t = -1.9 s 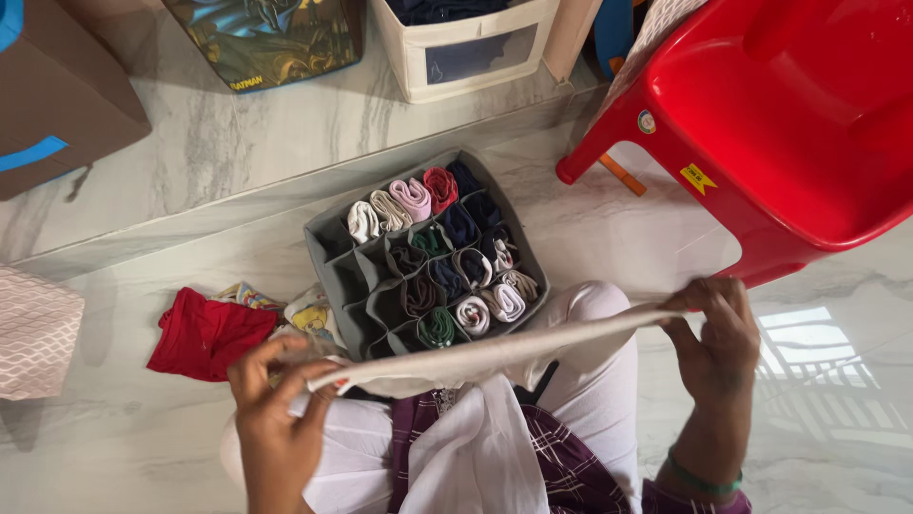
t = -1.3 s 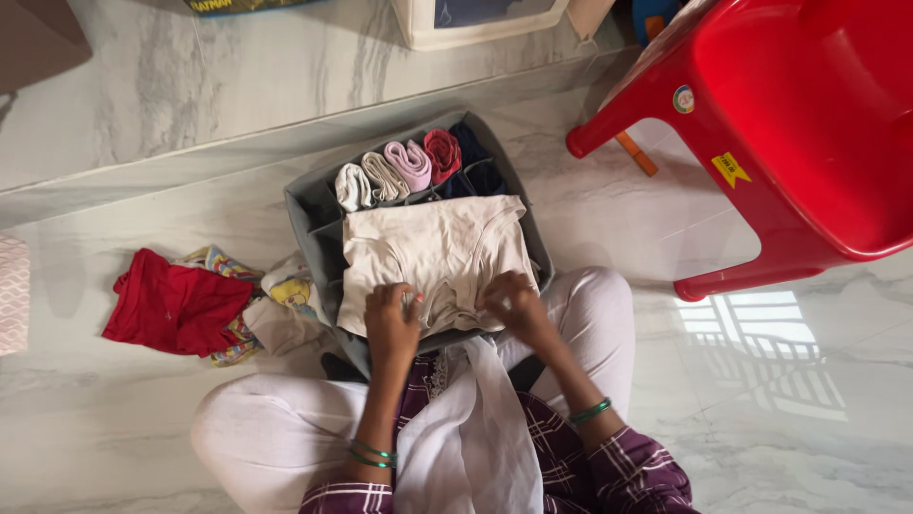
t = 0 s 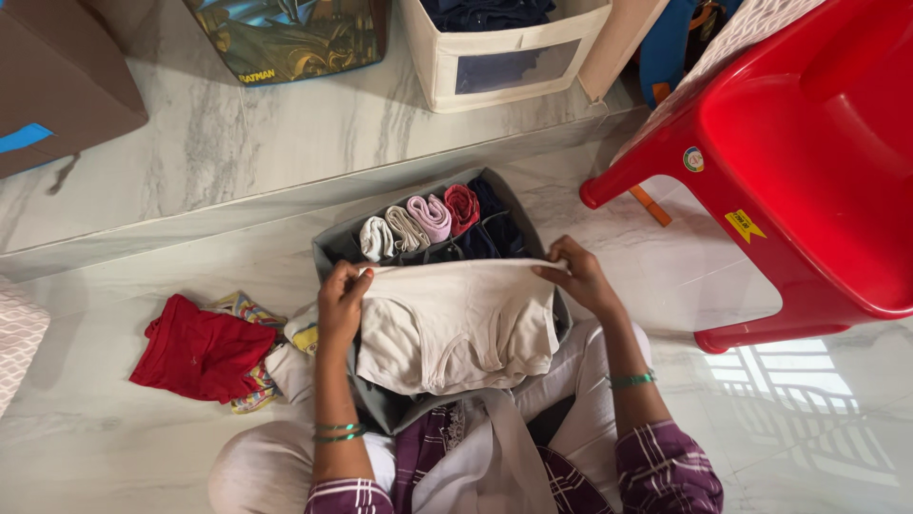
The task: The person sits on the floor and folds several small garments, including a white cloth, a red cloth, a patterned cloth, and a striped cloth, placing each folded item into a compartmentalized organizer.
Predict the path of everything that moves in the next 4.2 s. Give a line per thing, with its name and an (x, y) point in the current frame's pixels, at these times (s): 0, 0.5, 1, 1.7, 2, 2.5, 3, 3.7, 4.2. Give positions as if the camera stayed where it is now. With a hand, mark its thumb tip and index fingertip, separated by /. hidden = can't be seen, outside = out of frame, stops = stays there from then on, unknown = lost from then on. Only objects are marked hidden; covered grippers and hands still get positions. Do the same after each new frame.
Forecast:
off-white cloth garment: (456, 323) (501, 296) (533, 405) (551, 472) (543, 364) (503, 477) (516, 381) (472, 394) (475, 394)
left hand: (368, 277)/(357, 287) (456, 318)/(453, 317) (510, 387)/(512, 379) (490, 423)/(472, 390) (483, 374)/(480, 341) (471, 402)/(471, 373) (469, 374)/(459, 355) (527, 474)/(504, 435) (489, 452)/(481, 445)
right hand: (539, 273)/(555, 266) (541, 313)/(546, 294) (558, 385)/(535, 354) (616, 431)/(627, 392) (605, 370)/(619, 330) (593, 432)/(600, 420) (582, 384)/(596, 367) (484, 451)/(478, 413) (496, 390)/(502, 368)

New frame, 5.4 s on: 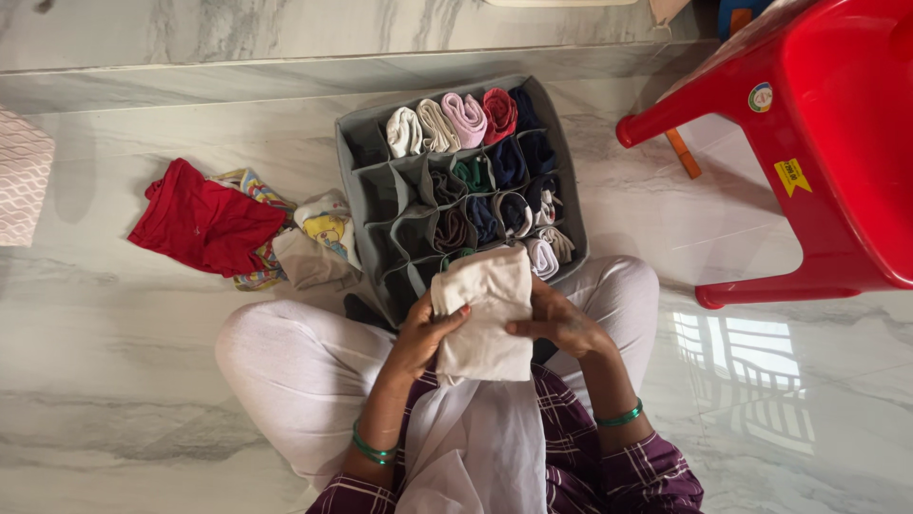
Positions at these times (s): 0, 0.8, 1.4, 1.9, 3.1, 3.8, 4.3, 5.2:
off-white cloth garment: (485, 314) (469, 254) (459, 125) (503, 129) (370, 133) (383, 151) stops
red shorts: (203, 221) (203, 221) (203, 221) (203, 221) (203, 221) (203, 221) (203, 221) (209, 191)
left hand: (466, 316)/(467, 291) (456, 297)/(465, 287) (370, 163)/(366, 146) (342, 119)/(346, 115) (375, 166)/(370, 165) (383, 177)/(374, 172) (388, 170)/(377, 171) (252, 190)/(233, 188)
right hand: (513, 329)/(503, 287) (505, 274)/(470, 270) (479, 132)/(488, 114) (525, 138)/(525, 135) (395, 174)/(400, 158) (379, 158)/(392, 142) (389, 152)/(395, 138) (514, 234)/(515, 219)

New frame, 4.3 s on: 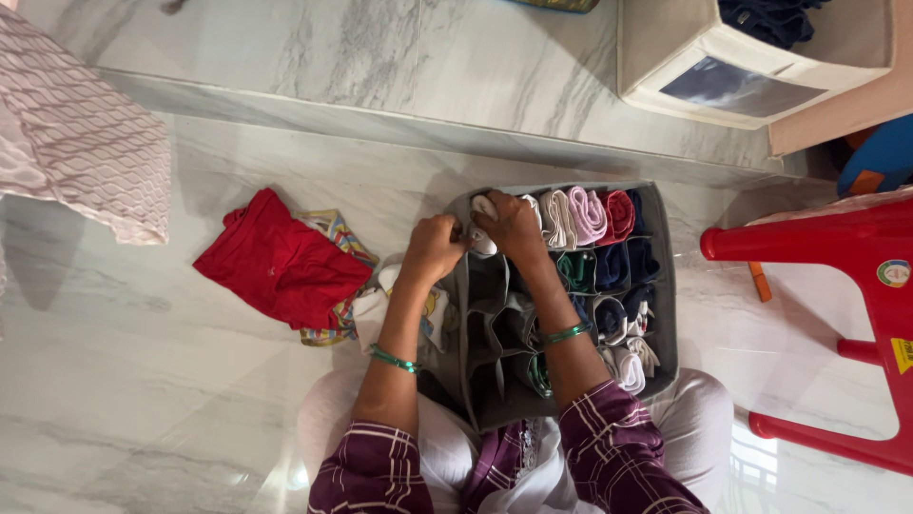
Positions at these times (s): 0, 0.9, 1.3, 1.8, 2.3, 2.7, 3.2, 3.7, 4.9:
off-white cloth garment: (482, 228) (498, 242) stops
red shorts: (281, 263) (296, 234) (608, 435) (716, 487) outside (633, 394) (584, 361) (586, 362) (592, 358)
left hand: (472, 240)/(459, 236) (326, 229)/(306, 222) (525, 372)/(527, 358) (570, 378)/(564, 370) (631, 490)/(601, 435) (552, 326)/(549, 311) (590, 441)/(585, 435) (592, 425)/(590, 429) (558, 430)/(549, 423)
right hand: (475, 218)/(484, 205) (601, 348)/(603, 331) (593, 465)/(597, 422) (799, 423)/(793, 423) (855, 491)/(856, 491) (717, 349)/(712, 348) (599, 420)/(602, 415) (604, 431)/(595, 428) (612, 434)/(631, 418)

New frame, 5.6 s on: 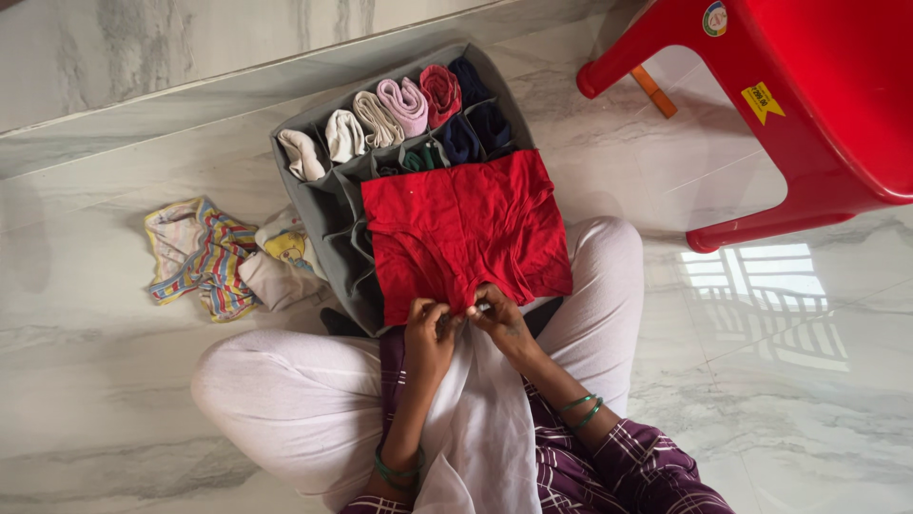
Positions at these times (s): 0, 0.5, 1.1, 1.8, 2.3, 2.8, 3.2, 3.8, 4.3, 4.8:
red shorts: (466, 234) (464, 234) (478, 226) (517, 172) (468, 274) (441, 314) (450, 302) (447, 295) (453, 294) (449, 286)
left hand: (457, 316)/(448, 308) (412, 268)/(397, 264) (362, 198)/(358, 201) (523, 237)/(507, 218) (437, 253)/(452, 237) (430, 381)/(440, 366) (428, 312)/(443, 323) (429, 301)/(399, 313) (440, 300)/(420, 292) (441, 302)/(441, 302)
right hand: (468, 309)/(469, 304) (513, 258)/(510, 253) (581, 156)/(593, 156) (541, 245)/(535, 223) (547, 257)/(550, 235) (502, 377)/(493, 371) (478, 286)/(481, 276) (482, 284)/(497, 281) (472, 298)/(492, 276) (454, 335)/(449, 301)

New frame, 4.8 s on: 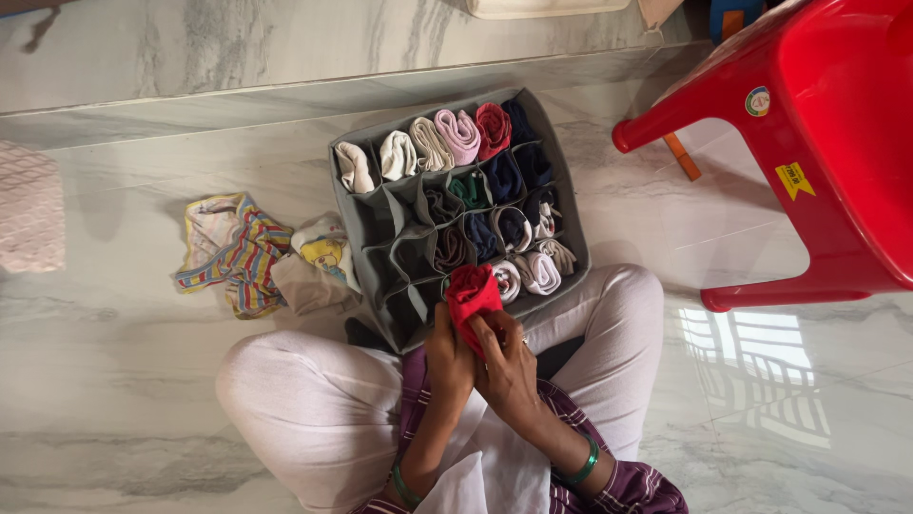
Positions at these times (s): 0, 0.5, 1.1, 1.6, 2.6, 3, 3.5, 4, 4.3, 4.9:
red shorts: (474, 300) (466, 294) (463, 260) (423, 216) (416, 200) (406, 200) stops
white cartoon-print cloth: (324, 247) (324, 247) (324, 247) (324, 247) (324, 247) (324, 247) (323, 231) (346, 243) (477, 273) (503, 310)
left hand: (463, 314)/(461, 315) (454, 309)/(452, 297) (428, 245)/(418, 241) (394, 216)/(394, 220) (397, 224)/(399, 215) (383, 220)/(384, 202) (341, 252)/(339, 228) (331, 269)/(311, 250) (497, 355)/(466, 305) (480, 303)/(462, 300)
right hand: (473, 348)/(475, 314) (470, 340)/(469, 284) (468, 272)/(476, 255) (437, 238)/(428, 195) (409, 209)/(417, 183) (418, 207)/(427, 173) (460, 272)/(461, 254) (472, 293)/(468, 264) (493, 294)/(494, 271) (530, 307)/(536, 280)

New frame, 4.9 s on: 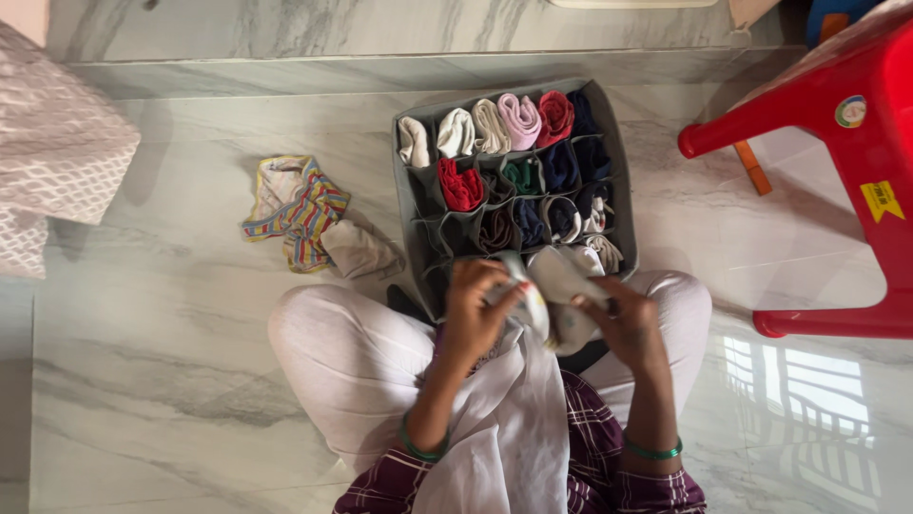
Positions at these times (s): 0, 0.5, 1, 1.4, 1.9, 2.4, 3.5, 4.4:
white cartoon-print cloth: (549, 297) (574, 262) (570, 268) (570, 269) (565, 268) (560, 272) (585, 222) (532, 266)
left hand: (527, 286)/(510, 282) (506, 302)/(498, 294) (428, 214)/(416, 225) (368, 210)/(367, 212) (243, 250)/(220, 251) (509, 288)/(492, 289) (499, 265)/(498, 233) (564, 373)/(555, 323)
right hand: (577, 299)/(587, 274) (654, 274)/(669, 272) (640, 280)/(658, 269) (643, 279)/(659, 271) (643, 270)/(656, 261) (625, 285)/(630, 276) (680, 239)/(699, 220) (530, 293)/(536, 267)

